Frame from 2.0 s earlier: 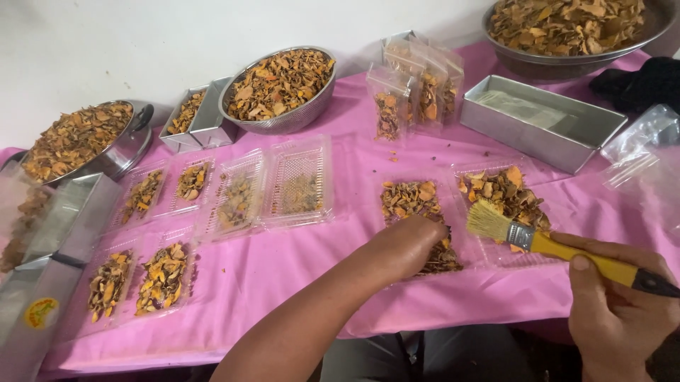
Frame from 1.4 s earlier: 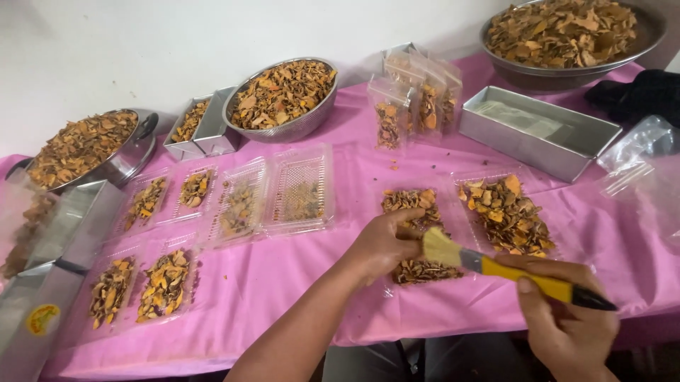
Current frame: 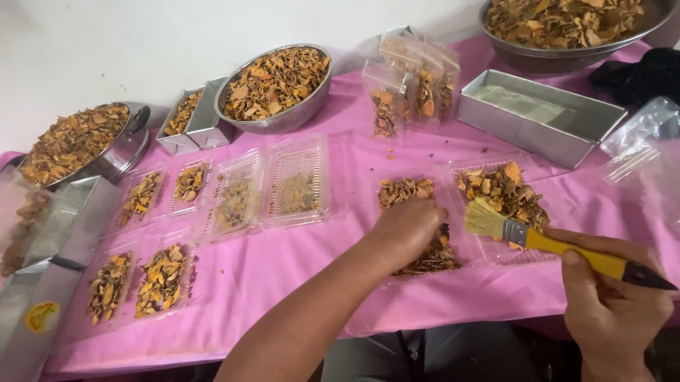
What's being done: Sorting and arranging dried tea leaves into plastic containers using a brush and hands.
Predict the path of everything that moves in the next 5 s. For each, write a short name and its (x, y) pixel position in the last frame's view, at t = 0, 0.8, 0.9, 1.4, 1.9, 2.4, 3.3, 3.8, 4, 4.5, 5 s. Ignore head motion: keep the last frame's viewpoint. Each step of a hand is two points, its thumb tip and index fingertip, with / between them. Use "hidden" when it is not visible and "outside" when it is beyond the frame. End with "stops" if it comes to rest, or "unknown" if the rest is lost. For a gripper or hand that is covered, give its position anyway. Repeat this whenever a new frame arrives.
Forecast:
yellow-handled paintbrush: (561, 245) (548, 245) (549, 246) (554, 248) (553, 247) (522, 238) (518, 253) (529, 250) (511, 242) (521, 248) (542, 244)
left hand: (431, 230)/(423, 240) (437, 256)/(443, 264) (436, 253)/(442, 263) (431, 246)/(445, 258) (438, 241)/(442, 230) (437, 234)/(435, 221) (427, 221)/(425, 211) (426, 219)/(423, 210) (427, 223)/(427, 213) (413, 196)/(412, 187) (382, 192)/(391, 198)
right hand: (568, 246)/(573, 241) (555, 249)/(564, 241) (555, 251)/(564, 242) (562, 250)/(574, 244) (560, 250)/(566, 244) (532, 245)/(533, 236) (529, 256)/(530, 247) (537, 256)/(544, 251) (522, 248)/(525, 241) (531, 251)/(535, 244) (550, 246)/(557, 239)

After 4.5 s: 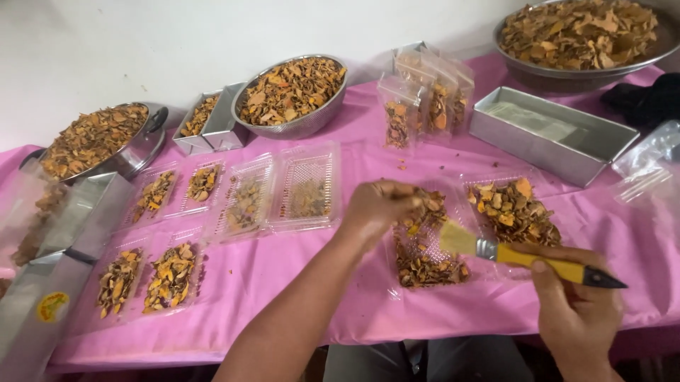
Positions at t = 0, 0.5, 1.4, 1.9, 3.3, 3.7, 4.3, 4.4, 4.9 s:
yellow-handled paintbrush: (528, 260) (549, 257) (455, 254) (493, 240) (539, 263) (546, 261) (539, 261) (534, 262) (524, 266)
left hand: (422, 204)/(421, 195) (390, 200)/(399, 206) (378, 248)/(380, 242) (392, 253)/(398, 244) (402, 269)/(444, 267) (419, 264)/(445, 270) (425, 260)/(427, 267) (427, 257)/(428, 262) (423, 241)/(426, 228)
right hand: (538, 263)/(542, 257) (557, 259)/(564, 253) (456, 263)/(455, 248) (488, 251)/(495, 242) (538, 271)/(555, 256) (550, 268)/(563, 258) (541, 268)/(554, 256) (533, 269)/(547, 256) (524, 275)/(532, 270)

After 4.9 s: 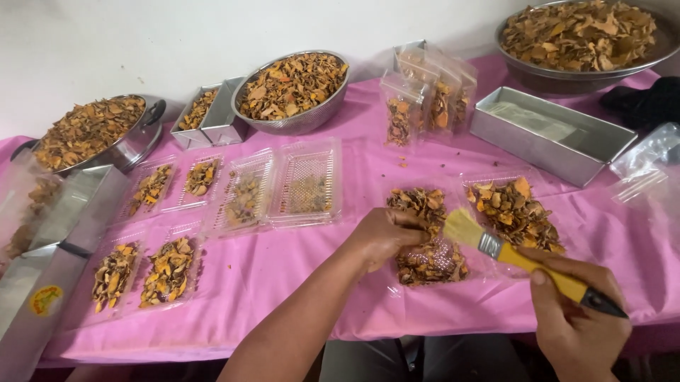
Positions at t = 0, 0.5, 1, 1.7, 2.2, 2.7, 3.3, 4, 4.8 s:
yellow-handled paintbrush: (531, 263) (510, 259) (507, 270) (552, 260) (536, 260) (528, 256) (565, 245) (555, 253) (541, 257)
left hand: (428, 238)/(431, 226) (428, 227)/(427, 219) (420, 219)/(420, 209) (394, 207)/(420, 197) (420, 253)/(418, 256) (432, 241)/(435, 222) (409, 192)/(421, 186) (418, 263)/(444, 268) (425, 268)/(418, 269)
right hand: (531, 273)/(539, 268) (519, 267)/(526, 262) (520, 275)/(522, 268) (558, 263)/(564, 259) (540, 269)/(548, 262) (538, 267)/(544, 262) (583, 247)/(591, 242) (566, 255)/(573, 251) (551, 259)/(558, 255)

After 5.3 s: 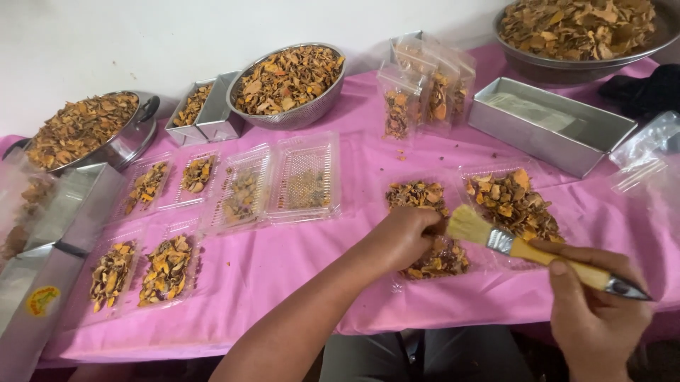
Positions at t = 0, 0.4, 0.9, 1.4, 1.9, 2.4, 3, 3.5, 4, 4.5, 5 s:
yellow-handled paintbrush: (543, 255) (535, 253) (500, 266) (521, 258) (549, 253) (544, 252) (429, 240) (459, 262) (581, 254) (586, 275) (607, 278)
left hand: (433, 243)/(434, 248) (433, 232)/(439, 223) (426, 226)/(435, 215) (420, 204)/(424, 195) (400, 188)/(421, 186) (391, 184)/(411, 190) (385, 243)/(397, 233) (395, 271)/(386, 227) unknown
right hand: (552, 262)/(556, 257) (539, 261)/(543, 256) (509, 270)/(509, 261) (527, 265)/(529, 259) (558, 256)/(558, 252) (552, 256)/(558, 251) (435, 249)/(433, 237) (462, 268)/(453, 254) (595, 253)/(594, 247) (598, 275)/(600, 275) (638, 275)/(619, 278)

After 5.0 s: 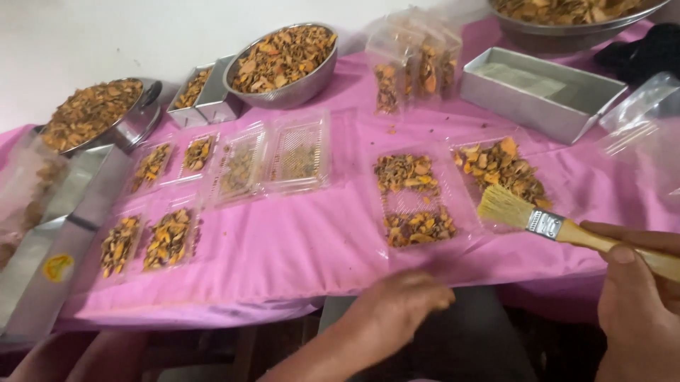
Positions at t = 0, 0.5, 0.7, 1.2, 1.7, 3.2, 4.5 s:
yellow-handled paintbrush: (593, 239) (603, 240) (587, 229) (549, 212) (500, 218) (507, 216) (511, 224)
left hand: (445, 312)/(454, 312) (424, 229)/(450, 228) (411, 229)/(442, 220) (433, 228)/(446, 230) (415, 188)/(416, 179) (405, 226)/(438, 211) (420, 216)/(422, 211)
right hand: (623, 233)/(605, 239) (627, 246)/(610, 229) (600, 231)/(593, 220) (555, 212)/(559, 204) (506, 224)/(511, 215) (510, 227)/(517, 213) (512, 234)/(523, 223)

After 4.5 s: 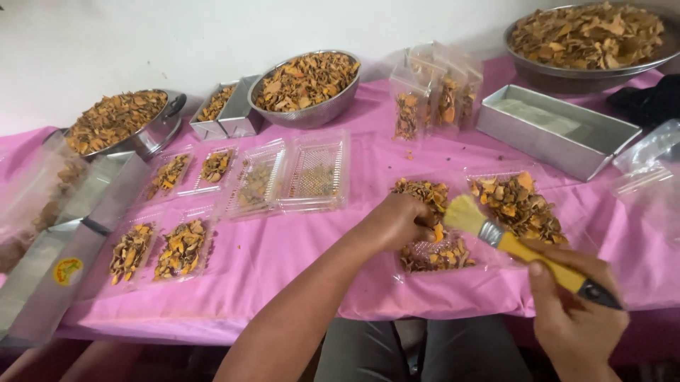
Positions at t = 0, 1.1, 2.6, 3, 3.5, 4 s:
yellow-handled paintbrush: (529, 253) (513, 259) (496, 229) (514, 216) (495, 211) (487, 192)
orange dried slice: (438, 231) (429, 209) hidden (427, 217) (423, 211) (427, 206)
left hand: (435, 239)/(437, 235) (432, 216)/(428, 209) (423, 224)/(430, 220) (424, 225)/(424, 212) (418, 218)/(420, 206) (409, 214)/(426, 205)
right hand: (531, 263)/(542, 253) (521, 264)/(522, 259) (503, 234)/(506, 225) (517, 221)/(525, 215) (503, 214)/(513, 209) (499, 196)/(509, 187)

